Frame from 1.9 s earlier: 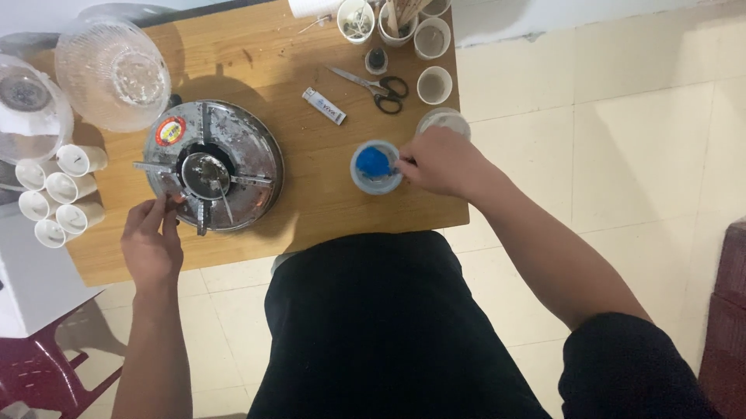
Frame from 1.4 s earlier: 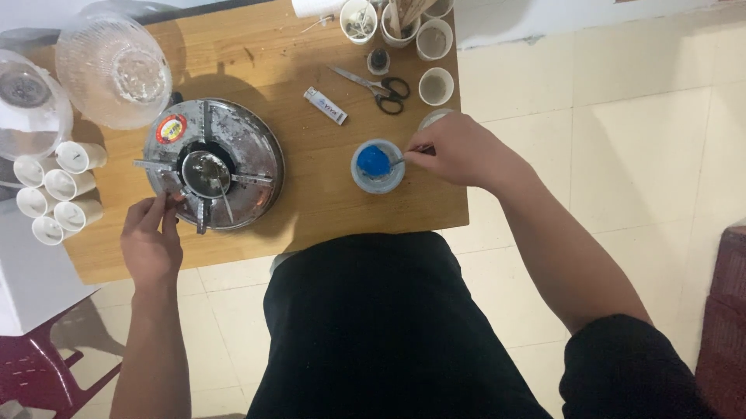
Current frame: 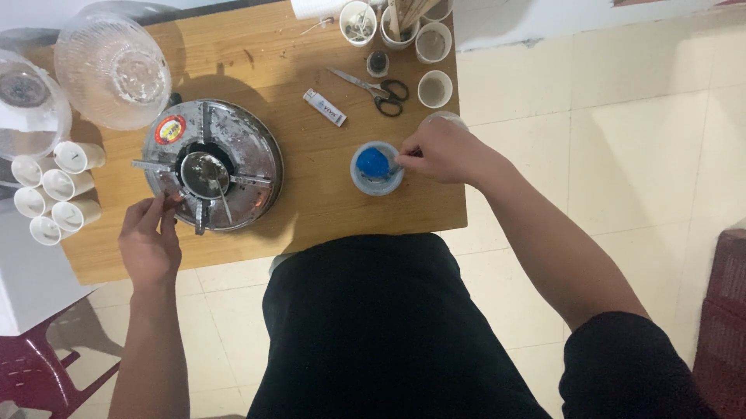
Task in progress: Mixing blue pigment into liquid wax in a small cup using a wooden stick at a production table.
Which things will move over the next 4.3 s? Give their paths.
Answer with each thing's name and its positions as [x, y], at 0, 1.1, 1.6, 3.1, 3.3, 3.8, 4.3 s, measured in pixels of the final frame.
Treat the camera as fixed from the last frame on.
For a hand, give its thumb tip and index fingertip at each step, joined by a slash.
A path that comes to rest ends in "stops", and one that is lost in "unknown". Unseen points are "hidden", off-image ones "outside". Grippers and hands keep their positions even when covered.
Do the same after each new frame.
thin metal spatula: [399, 163] [396, 165] [399, 163] [266, 173] [267, 169] [214, 178] [220, 174]
small metal melting pot with handle: [204, 175] [204, 176] [204, 174] [200, 167] [183, 172] [142, 188] [128, 195]
left hand: [166, 211]/[166, 194] [165, 209]/[165, 194] [165, 211]/[164, 194] [145, 209]/[143, 191] [127, 219]/[127, 201] [88, 236]/[94, 223] [78, 246]/[86, 238]
right hand: [396, 159]/[422, 170] [393, 162]/[422, 170] [398, 156]/[407, 165] [286, 165]/[278, 165] [284, 168]/[278, 166] [222, 171]/[226, 167] [220, 168]/[225, 168]

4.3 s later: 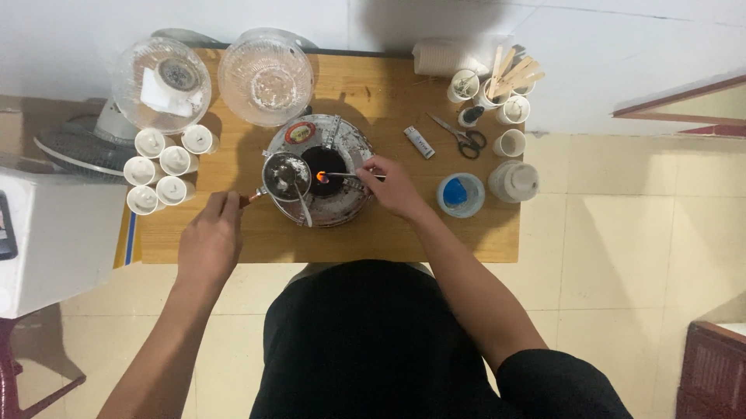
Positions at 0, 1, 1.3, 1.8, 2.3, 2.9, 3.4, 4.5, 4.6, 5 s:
thin metal spatula: [353, 176] [488, 201] [495, 201] [484, 202] [497, 209] [495, 208] [493, 205] [489, 197] stops
small metal melting pot with handle: [287, 176] [314, 172] stops
left hand: [239, 209]/[238, 205] [258, 204]/[261, 195] [263, 214]/[269, 189] [269, 205]/[273, 194] [276, 205]/[277, 188] [280, 201]/[280, 185] [287, 200]/[292, 185] stops
right hand: [357, 170]/[358, 172] [504, 206]/[495, 204] [515, 211]/[506, 207] [497, 220]/[491, 208] [506, 224]/[502, 214] [509, 211]/[510, 228] [506, 211]/[498, 208] [498, 204]/[489, 197] stops

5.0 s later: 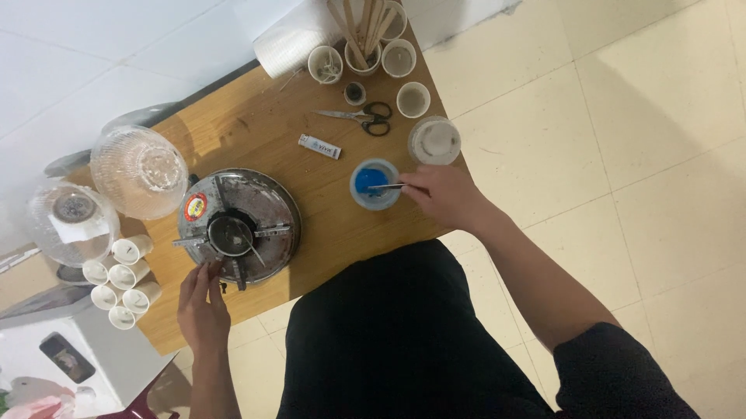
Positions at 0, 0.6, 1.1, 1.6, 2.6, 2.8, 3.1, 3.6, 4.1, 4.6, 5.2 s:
thin metal spatula: [394, 186] [394, 189] [392, 185] [381, 188] [368, 213] [363, 216] [362, 213] [363, 217] [360, 219] [360, 220] [354, 229]
plastic cup of blue paste: [375, 184] [372, 187] [369, 188] [358, 177] [343, 212] [343, 217] [342, 217] [343, 217] [342, 224] [345, 229] [333, 221]
right hand: [404, 189]/[395, 181] [402, 187]/[396, 189] [401, 187]/[392, 181] [395, 192]/[383, 181] [370, 205]/[362, 207] [365, 205]/[356, 206] [364, 203]/[356, 203] [364, 210]/[356, 211] [362, 207]/[356, 214] [361, 210]/[358, 217] [358, 226]/[348, 223]

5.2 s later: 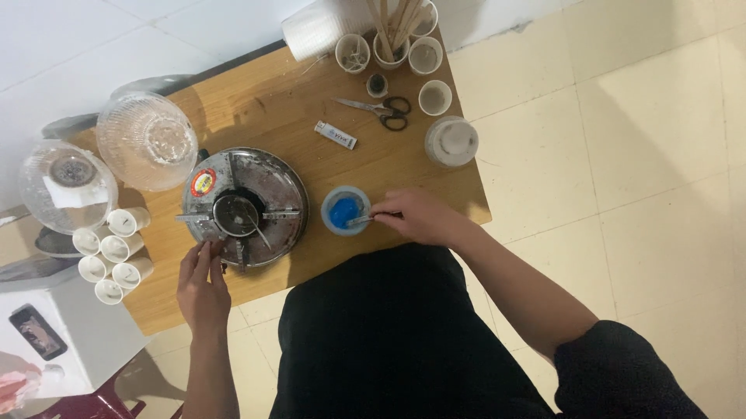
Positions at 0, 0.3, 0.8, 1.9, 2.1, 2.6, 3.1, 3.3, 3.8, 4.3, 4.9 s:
thin metal spatula: [371, 218] [370, 216] [362, 218] [354, 215] [356, 214] [359, 210] stops
right hand: [375, 215]/[364, 211] [373, 214]/[367, 212] [361, 211]/[370, 220] [359, 215]/[376, 222] [359, 211]/[379, 219] [359, 207]/[378, 217] [364, 211]/[376, 217] [365, 213]/[372, 219] [365, 217]/[372, 220] [362, 213]/[368, 217] [362, 211]/[365, 213]

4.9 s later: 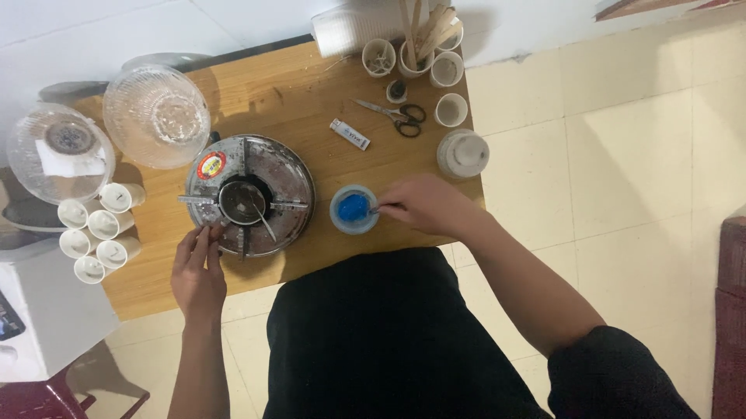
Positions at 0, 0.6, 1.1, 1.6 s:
thin metal spatula: [378, 209] [374, 206] [324, 223] [287, 215]
small metal melting pot with handle: [242, 203] [244, 201] [244, 202] [226, 208]
left hand: [213, 242]/[207, 227] [210, 244]/[204, 228] [205, 248]/[199, 235] [184, 265]/[183, 243]
right hand: [378, 209]/[379, 211] [374, 207]/[366, 204] [329, 221]/[320, 215] [293, 213]/[292, 209]

